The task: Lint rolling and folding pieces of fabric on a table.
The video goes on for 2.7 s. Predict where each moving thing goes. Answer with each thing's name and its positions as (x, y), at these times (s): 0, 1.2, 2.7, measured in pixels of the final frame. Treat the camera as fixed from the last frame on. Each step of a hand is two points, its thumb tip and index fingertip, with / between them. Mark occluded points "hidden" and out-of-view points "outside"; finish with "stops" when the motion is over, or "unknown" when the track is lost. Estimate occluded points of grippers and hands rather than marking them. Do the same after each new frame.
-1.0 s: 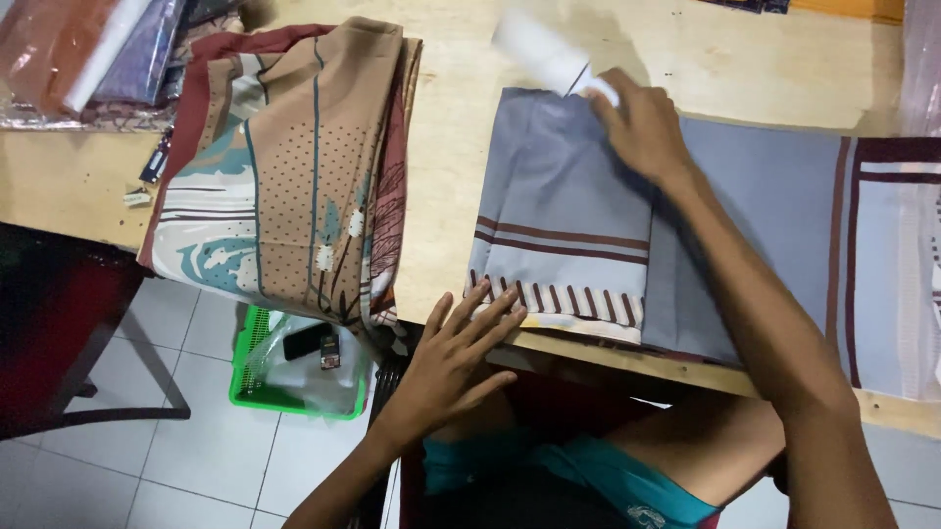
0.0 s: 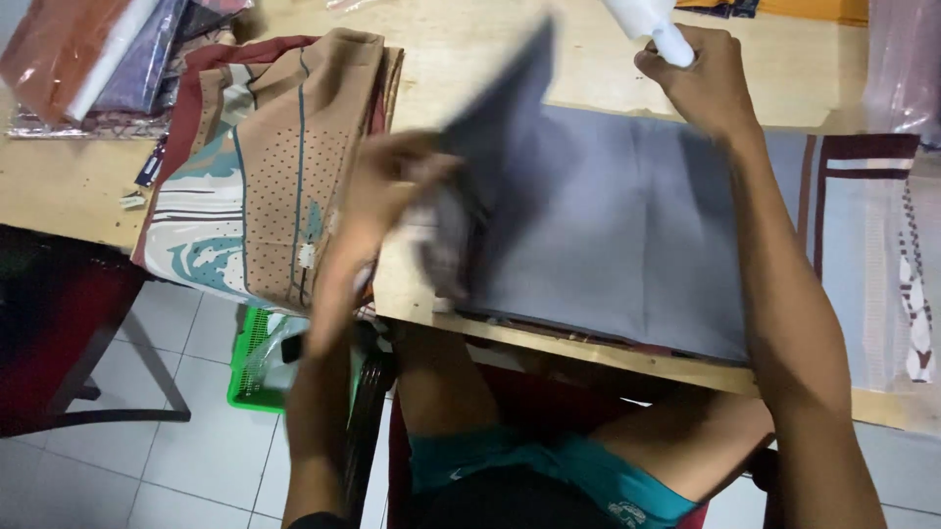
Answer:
white lint roller: (644, 16) (396, 58) (310, 66)
folded grey scarf with maroon stripes: (482, 169) (364, 193) (383, 200)
left hand: (463, 170)/(465, 165) (437, 308)/(440, 268) (291, 223)/(287, 224)
right hand: (644, 58)/(655, 74) (451, 95)/(473, 100) (381, 105)/(359, 82)

